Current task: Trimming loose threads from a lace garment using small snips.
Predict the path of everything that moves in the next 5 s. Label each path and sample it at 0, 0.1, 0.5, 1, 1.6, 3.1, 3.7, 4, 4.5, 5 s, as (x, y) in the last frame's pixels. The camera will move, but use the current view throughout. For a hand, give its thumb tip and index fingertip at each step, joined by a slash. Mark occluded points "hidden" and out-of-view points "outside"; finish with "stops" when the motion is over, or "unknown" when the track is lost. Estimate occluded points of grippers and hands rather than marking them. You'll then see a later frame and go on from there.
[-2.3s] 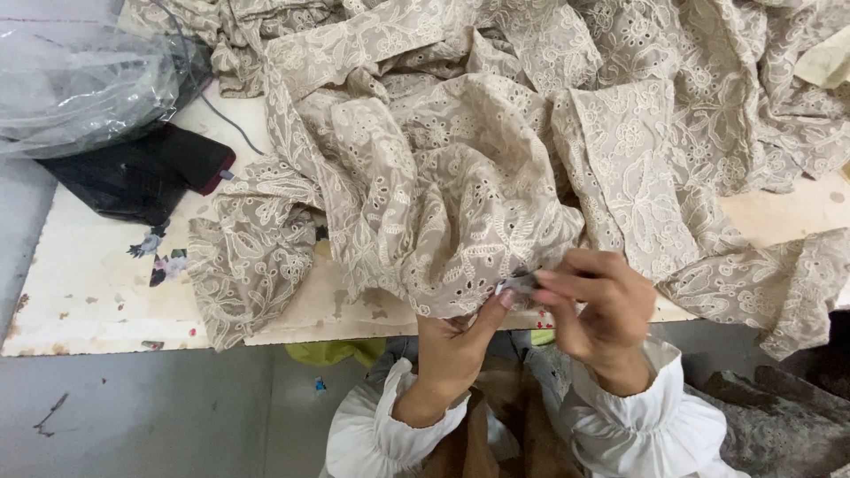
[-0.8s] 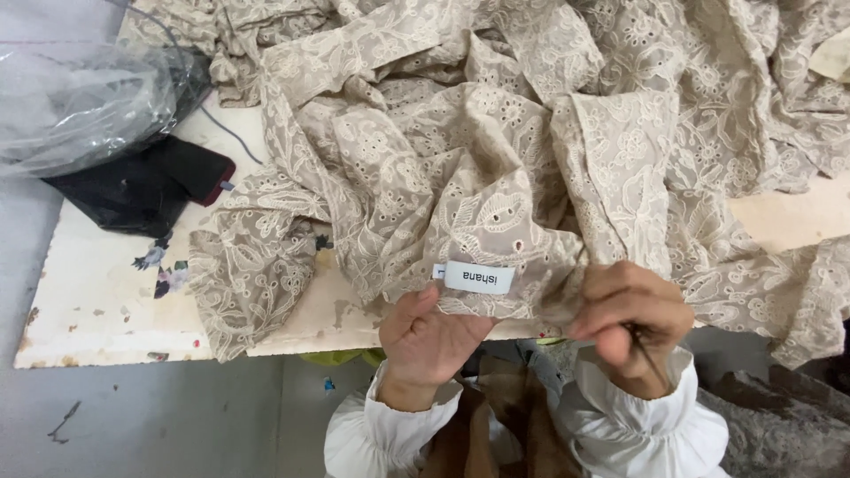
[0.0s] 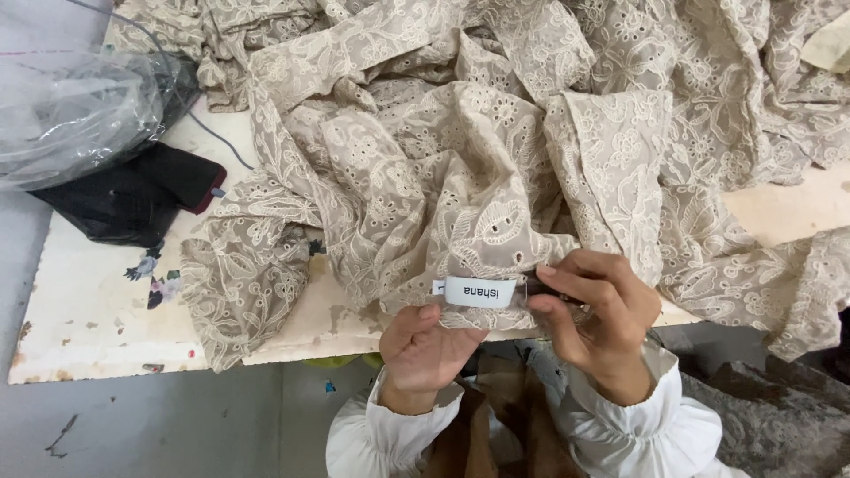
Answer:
beige lace garment: (471, 219) (473, 218) (463, 212) (465, 220) (478, 225) (468, 224) (441, 197) (447, 184) (471, 194) (460, 196)
small dark thread snips: (555, 293) (554, 291) (533, 320) (544, 340) (664, 328) (670, 251) (650, 244) (670, 155) (673, 148) (591, 306)
left hand: (423, 326)/(429, 319) (425, 331)/(432, 322) (405, 280)/(439, 244) (474, 303)/(498, 307) (420, 266)/(420, 299) (490, 200)/(487, 189) (387, 182)/(336, 153) (389, 203)/(373, 115) (500, 219)/(483, 176) (443, 139)/(450, 117)
right hand: (532, 294)/(551, 270) (532, 291)/(548, 273) (501, 289)/(510, 277) (548, 297)/(538, 304) (661, 284)/(655, 289) (625, 219)/(636, 216) (623, 233)/(636, 196) (634, 139)/(664, 152) (621, 127)/(619, 148) (590, 284)/(544, 289)

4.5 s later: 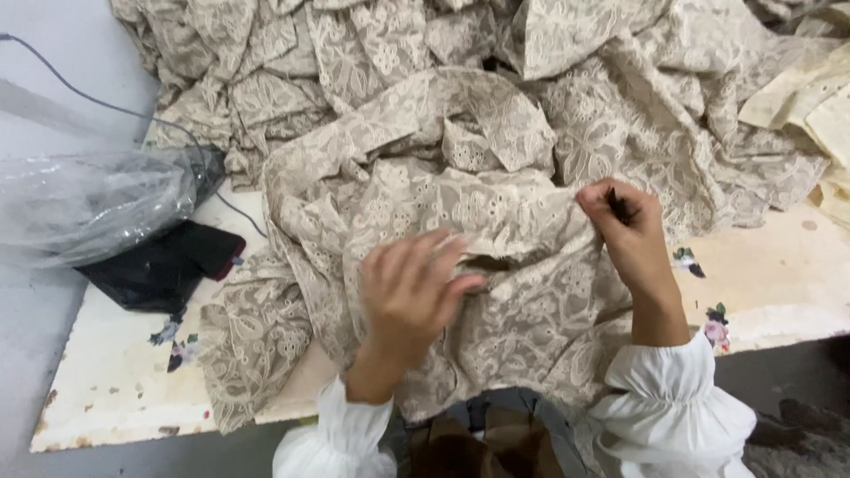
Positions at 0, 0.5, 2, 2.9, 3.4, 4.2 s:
beige lace garment: (458, 252) (448, 255) (441, 265) (451, 271) (496, 246) (440, 265)
small dark thread snips: (620, 206) (572, 346) (564, 271) (613, 287) (619, 277) (629, 258)
left hand: (482, 272)/(463, 238) (430, 209)/(435, 192) (502, 266)/(505, 266) (385, 249)/(402, 242) (433, 339)/(445, 304) (314, 342)/(249, 332)
right hand: (576, 191)/(577, 208) (570, 327)/(528, 333) (517, 292)/(524, 253) (567, 283)/(568, 278) (778, 223)/(787, 215) (584, 222)/(579, 220)

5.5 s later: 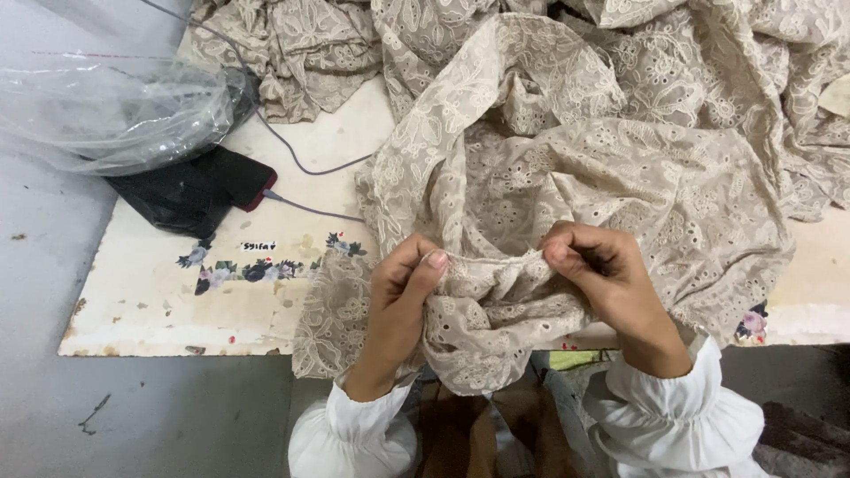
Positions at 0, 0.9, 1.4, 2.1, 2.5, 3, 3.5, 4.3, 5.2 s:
beige lace garment: (531, 226) (538, 228) (533, 227) (544, 227) (559, 230) (506, 169) (506, 180) (412, 227) (417, 231)
small dark thread snips: (598, 262) (580, 250) (581, 248) (604, 256) (653, 236) (760, 259) (682, 268) (592, 195) (677, 254)
left hand: (439, 252)/(444, 276) (502, 272)/(496, 266) (497, 268)/(494, 259) (420, 171)/(416, 185) (405, 171)/(417, 171) (527, 282)/(500, 189) (528, 332)/(534, 337) unknown
right hand: (548, 244)/(544, 267) (566, 254)/(551, 246) (538, 290)/(530, 221) (537, 265)/(543, 227) (615, 230)/(607, 231) (725, 239)/(737, 212) (644, 259)/(630, 221) (561, 200)/(562, 184) (640, 227)/(647, 234)

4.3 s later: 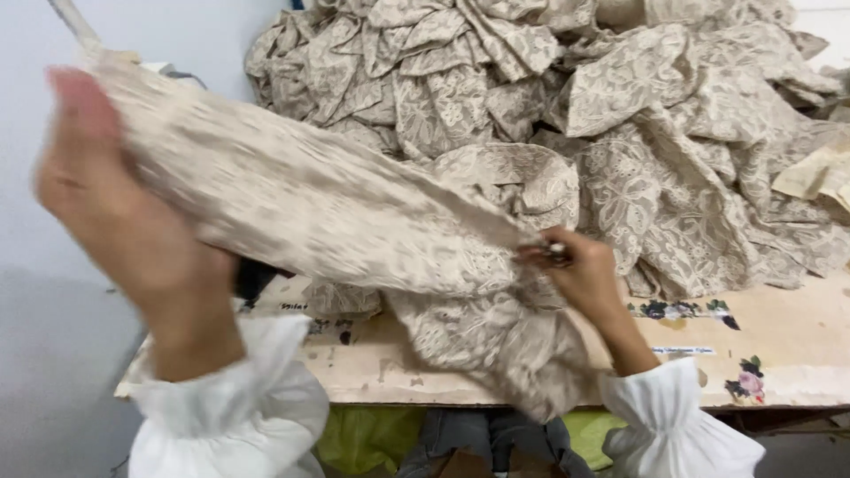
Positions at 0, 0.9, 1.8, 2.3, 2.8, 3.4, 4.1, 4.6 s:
beige lace garment: (405, 252) (416, 273) (419, 291) (456, 296) (473, 266) (494, 256) (494, 261) (508, 277)
small dark thread snips: (555, 251) (623, 293) (642, 256) (653, 278) (664, 293) (681, 318) (642, 299) outside
left hand: (65, 75)/(151, 105) (204, 179)/(216, 179) (232, 242)/(230, 237) (364, 343)/(367, 314) (592, 297)/(594, 302) (584, 301)/(589, 296) (583, 303)/(587, 305) (445, 223)/(424, 244)
right hand: (532, 255)/(531, 242) (593, 274)/(598, 278) (610, 270)/(605, 262) (618, 249)/(623, 259) (607, 360)/(580, 371) (635, 304)/(628, 307) (645, 302)/(633, 292) outside

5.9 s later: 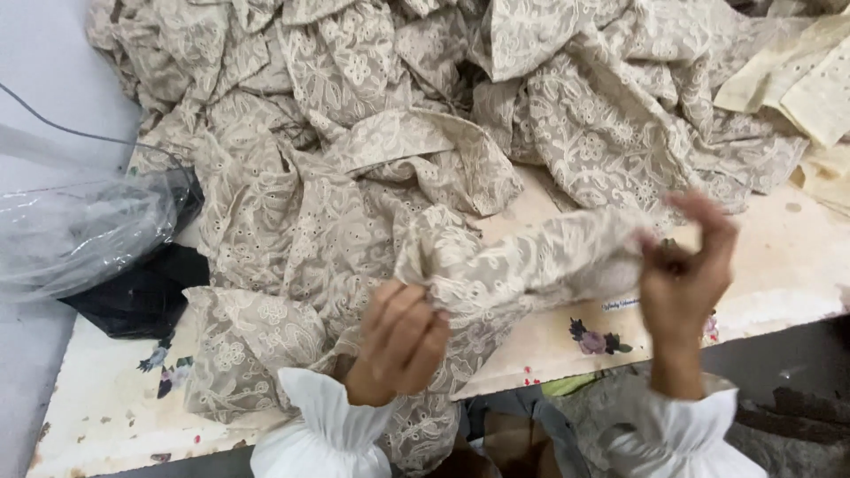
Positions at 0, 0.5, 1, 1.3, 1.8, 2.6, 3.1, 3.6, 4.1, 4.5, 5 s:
beige lace garment: (392, 292) (393, 269) (364, 276) (439, 262) (483, 257) (457, 272) (425, 253) (430, 259) (432, 260) (455, 253) (466, 234)
small dark thread snips: (671, 255) (635, 184) (523, 233) hidden hidden (731, 75) (580, 145) (630, 120) (498, 184) (811, 122) (774, 75)
left hand: (443, 308)/(438, 317) (435, 230)/(444, 236) (447, 230)/(462, 231) (416, 258)/(390, 250) (228, 190)/(223, 214) (345, 263)/(342, 276) (372, 184)/(364, 160) (387, 218)/(396, 222) (409, 226)/(387, 213) (414, 218)/(394, 204) (254, 227)/(245, 232)
right hand: (641, 228)/(681, 199) (593, 187)/(589, 211) (493, 256)/(464, 199) outside/(845, 13) outside (727, 81)/(720, 33) (540, 134)/(523, 135) (595, 147)/(587, 145) (457, 213)/(433, 187) (784, 89)/(768, 102) (716, 52)/(705, 54)

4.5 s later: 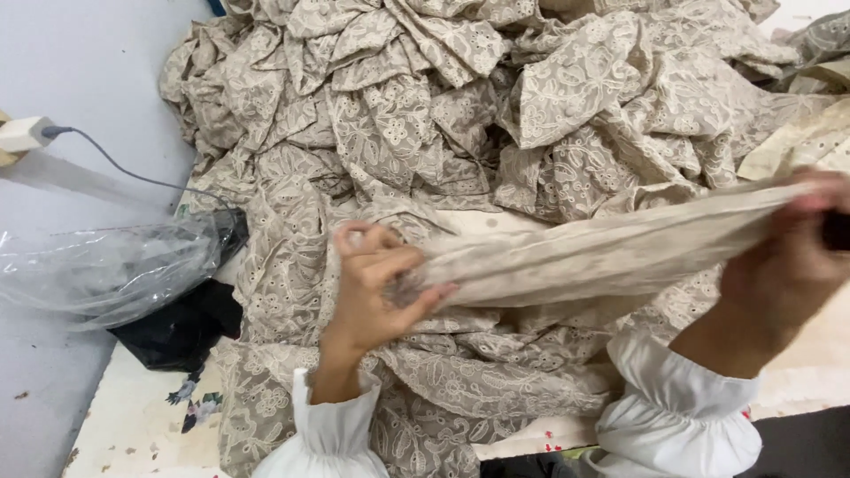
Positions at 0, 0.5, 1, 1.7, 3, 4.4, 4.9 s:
beige lace garment: (485, 325) (498, 312) (463, 341) (464, 340) (448, 330) (514, 285) (452, 308)
small dark thread snips: (834, 228) (793, 182) (609, 217) (617, 279) (573, 223) hidden hidden
left hand: (449, 291)/(429, 274) (304, 293)/(298, 299) (431, 322)/(411, 324) (329, 278)/(300, 281) (452, 299)/(438, 310) (325, 203)/(314, 192) (124, 282)/(140, 281)
right hand: (804, 197)/(790, 204) (736, 158)/(725, 155) (569, 236)/(548, 197) (560, 276)/(549, 275) (534, 205)/(526, 195) unknown

